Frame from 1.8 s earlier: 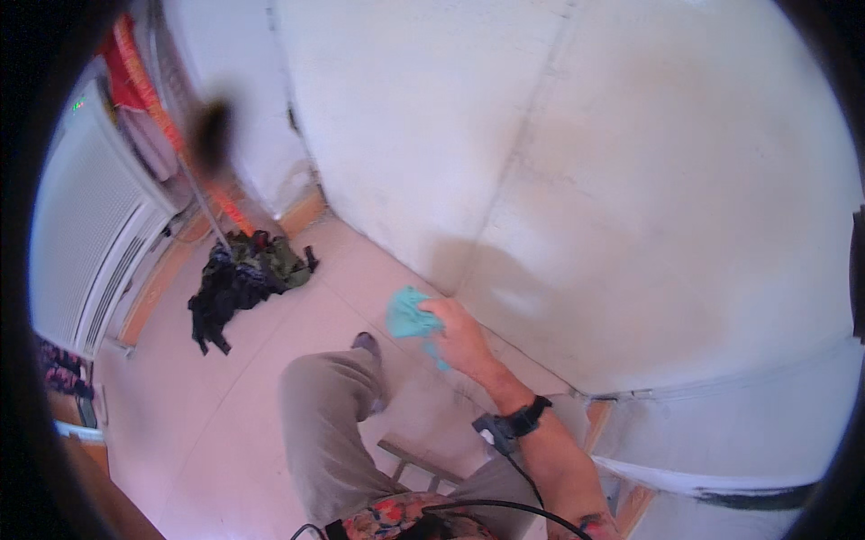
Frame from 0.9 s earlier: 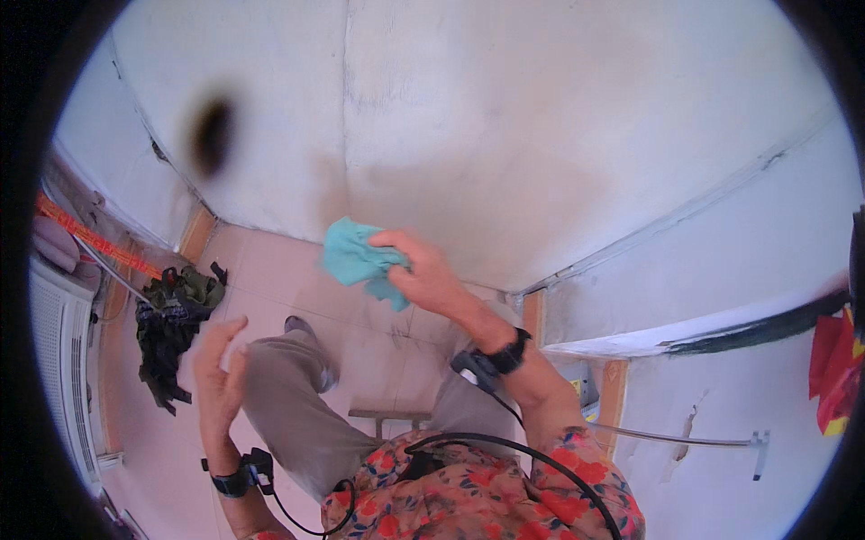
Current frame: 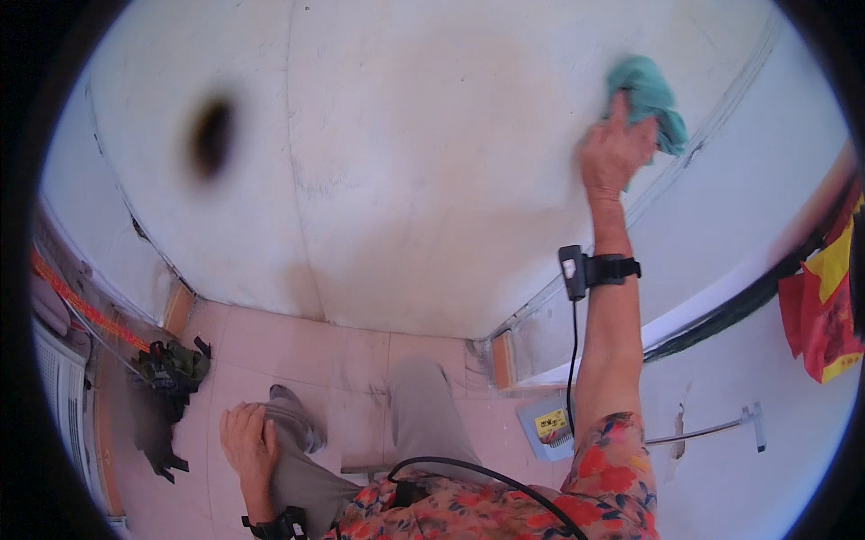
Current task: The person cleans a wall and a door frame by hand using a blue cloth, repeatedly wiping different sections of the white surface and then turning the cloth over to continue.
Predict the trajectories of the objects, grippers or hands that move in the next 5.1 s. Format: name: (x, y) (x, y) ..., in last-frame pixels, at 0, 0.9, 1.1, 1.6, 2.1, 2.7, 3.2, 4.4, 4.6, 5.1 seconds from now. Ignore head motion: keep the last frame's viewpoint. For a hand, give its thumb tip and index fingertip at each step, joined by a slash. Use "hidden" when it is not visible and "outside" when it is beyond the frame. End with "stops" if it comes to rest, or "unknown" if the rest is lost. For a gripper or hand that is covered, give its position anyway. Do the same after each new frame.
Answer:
turquoise cleaning cloth: (647, 101) (624, 230) (599, 249) (518, 139) (428, 46) (549, 210) (509, 297) (504, 261) (537, 229) (500, 269)
right hand: (604, 126)/(620, 97) (585, 223)/(616, 217) (564, 236)/(593, 230) (494, 176)/(503, 146) (391, 101)/(391, 75) (505, 230)/(530, 207) (540, 281)/(525, 278) (473, 281)/(485, 260) (487, 256)/(505, 230) (476, 290)/(484, 274)

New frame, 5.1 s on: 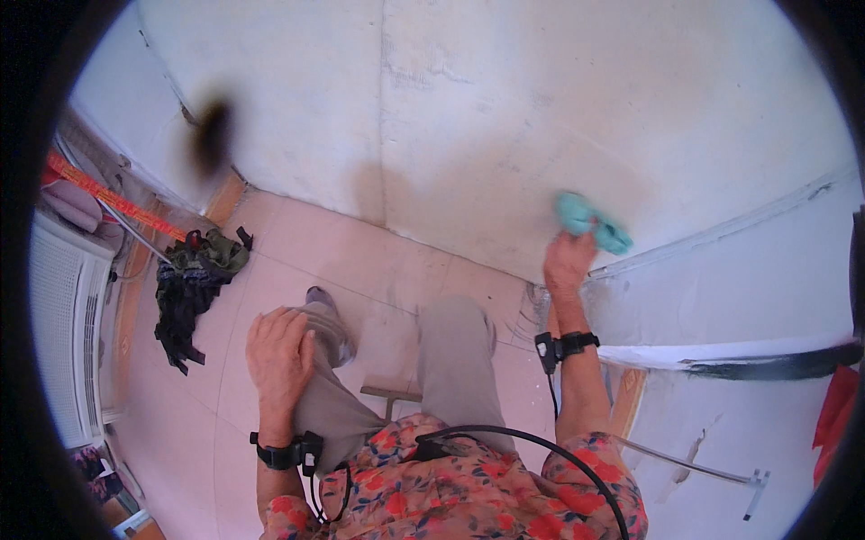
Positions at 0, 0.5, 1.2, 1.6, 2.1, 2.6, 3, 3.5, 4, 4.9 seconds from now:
turquoise cleaning cloth: (591, 221) (571, 158) (645, 267) (708, 237) (744, 208) (651, 113) (759, 82) (670, 71) (418, 58) (566, 98)
left hand: (308, 335)/(303, 318) (311, 332)/(307, 316) (309, 332)/(306, 316) (309, 332)/(306, 316) (329, 340)/(326, 321) (391, 288)/(386, 275) (380, 284)/(371, 275) (376, 281)/(371, 275) (381, 274)/(380, 268) (384, 280)/(381, 275)
right hand: (559, 236)/(572, 221) (533, 188)/(543, 168) (620, 252)/(641, 250) (686, 213)/(705, 215) (705, 189)/(733, 182) (615, 148)/(630, 119) (677, 61)/(707, 45) (613, 97)/(630, 65) (412, 109)/(413, 88) (535, 145)/(538, 110)

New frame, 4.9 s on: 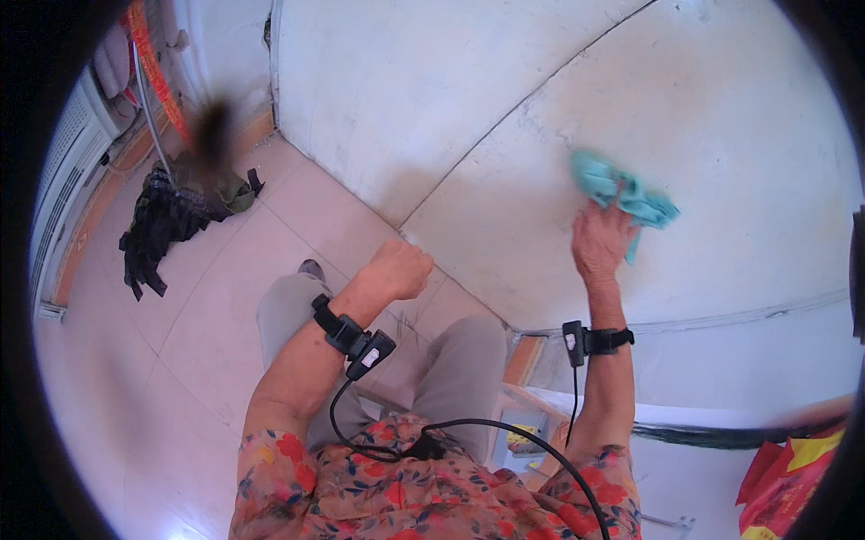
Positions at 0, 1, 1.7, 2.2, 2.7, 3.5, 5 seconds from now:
turquoise cleaning cloth: (623, 192) (704, 298) (684, 156) (703, 301) (652, 254) (599, 229) (621, 213)
right hand: (586, 215)/(600, 191) (684, 273)/(709, 279) (651, 181)/(663, 156) (681, 272)/(706, 282) (614, 254)/(642, 244) (564, 244)/(574, 232) (589, 228)/(596, 214)

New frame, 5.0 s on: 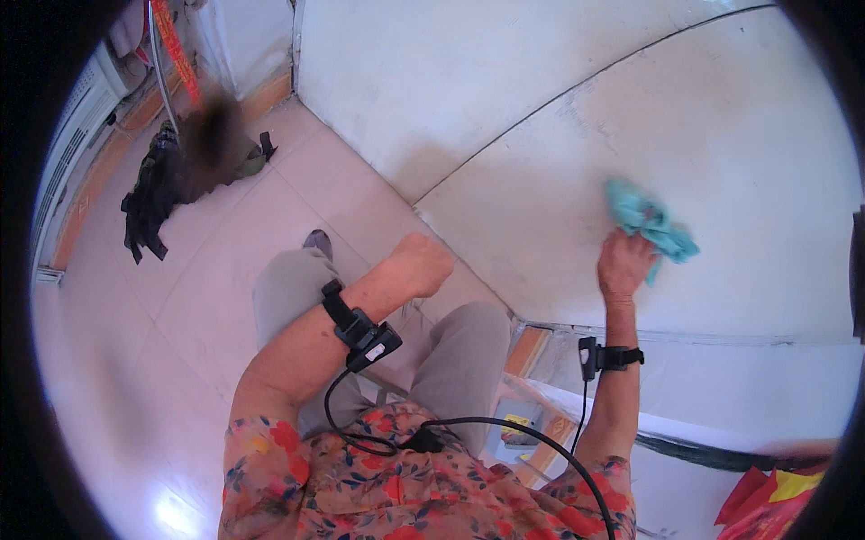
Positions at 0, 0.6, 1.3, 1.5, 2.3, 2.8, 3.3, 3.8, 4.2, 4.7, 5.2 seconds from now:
turquoise cleaning cloth: (650, 224) (520, 149) (581, 164) (567, 223) (596, 326) (565, 315) (539, 260) (537, 206) (495, 211) (455, 164) (545, 308)
left hand: (433, 275)/(428, 272) (432, 270)/(426, 267) (427, 275)/(423, 275) (431, 276)/(429, 275) (422, 283)/(422, 281) (420, 298)/(420, 285) (422, 287)/(421, 283) (425, 286)/(424, 281) stops
right hand: (615, 234)/(625, 220) (513, 185)/(510, 173) (562, 193)/(562, 172) (551, 253)/(553, 239) (612, 314)/(605, 308) (582, 306)/(575, 297) (568, 261)/(559, 250) (546, 197)/(568, 181) (492, 230)/(483, 207) (456, 186)/(446, 165) (548, 314)/(547, 308)

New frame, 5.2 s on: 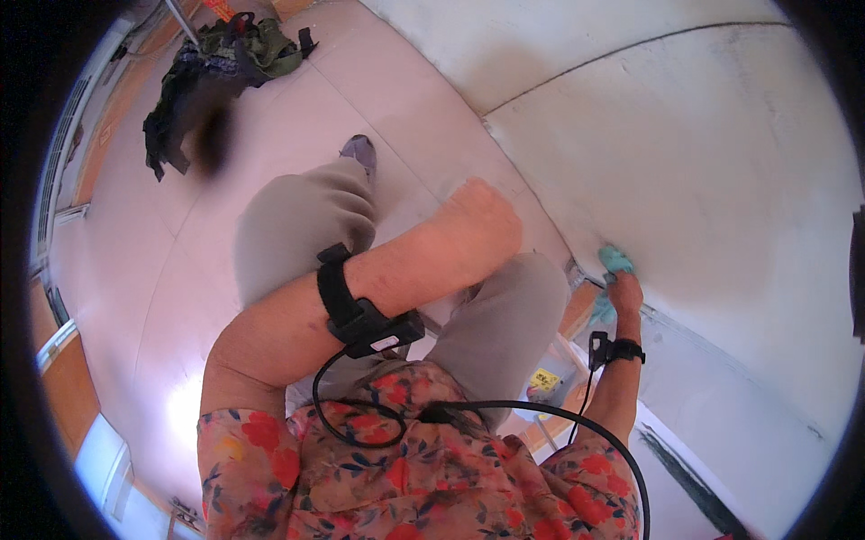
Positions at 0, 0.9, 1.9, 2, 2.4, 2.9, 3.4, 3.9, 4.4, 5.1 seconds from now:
turquoise cleaning cloth: (612, 273) (615, 223) (591, 195) (587, 193) (577, 205) (579, 196) (572, 155) (568, 170) (566, 153) (563, 144)
left hand: (489, 242)/(490, 232) (486, 240)/(485, 234) (565, 190)/(599, 144) (558, 186)/(592, 143) (552, 206)/(548, 182) (568, 233)/(545, 187) (571, 173)/(555, 149) (569, 188)/(547, 167) (554, 174)/(529, 135) (553, 164)/(529, 133)
right hand: (614, 281)/(614, 273) (612, 233)/(621, 213) (585, 211)/(600, 179) (578, 203)/(593, 171) (592, 197)/(607, 165) (620, 177)/(619, 152) (613, 168)/(600, 142) (594, 168)/(579, 146) (579, 173)/(572, 150) (580, 160)/(561, 143)

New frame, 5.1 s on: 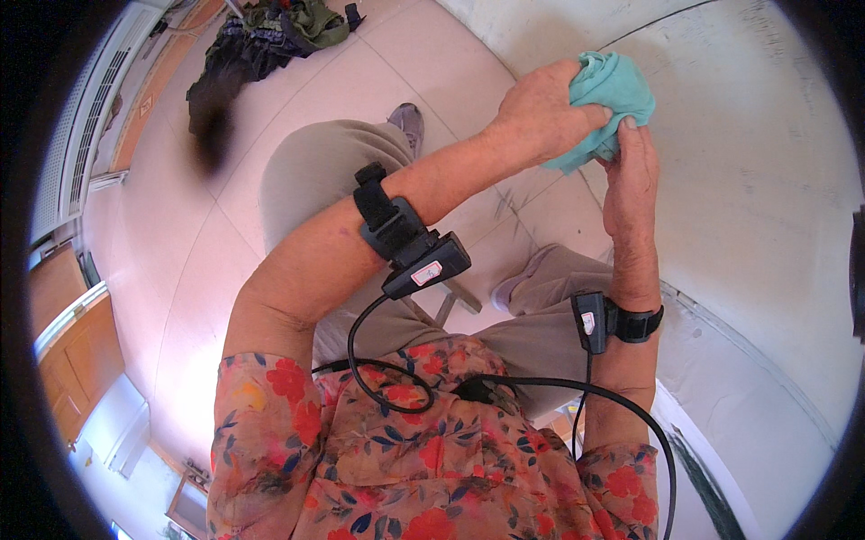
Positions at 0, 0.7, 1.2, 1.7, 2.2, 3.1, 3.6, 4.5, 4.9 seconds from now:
turquoise cleaning cloth: (610, 103) (609, 108) (612, 110) (611, 111) (608, 108) (593, 96) (601, 96) (612, 98) (607, 82)
left hand: (600, 118)/(576, 92) (597, 129)/(575, 92) (596, 128)/(573, 96) (593, 129)/(572, 101) (589, 126)/(568, 99) (557, 135)/(551, 108) (564, 132)/(559, 105) (579, 142)/(576, 118) (581, 122)/(573, 101)
right hand: (626, 118)/(608, 104) (605, 120)/(590, 107) (612, 117)/(600, 104) (609, 119)/(597, 105) (609, 114)/(593, 103) (584, 111)/(567, 105) (591, 111)/(578, 100) (608, 123)/(586, 126) (608, 105)/(572, 93)

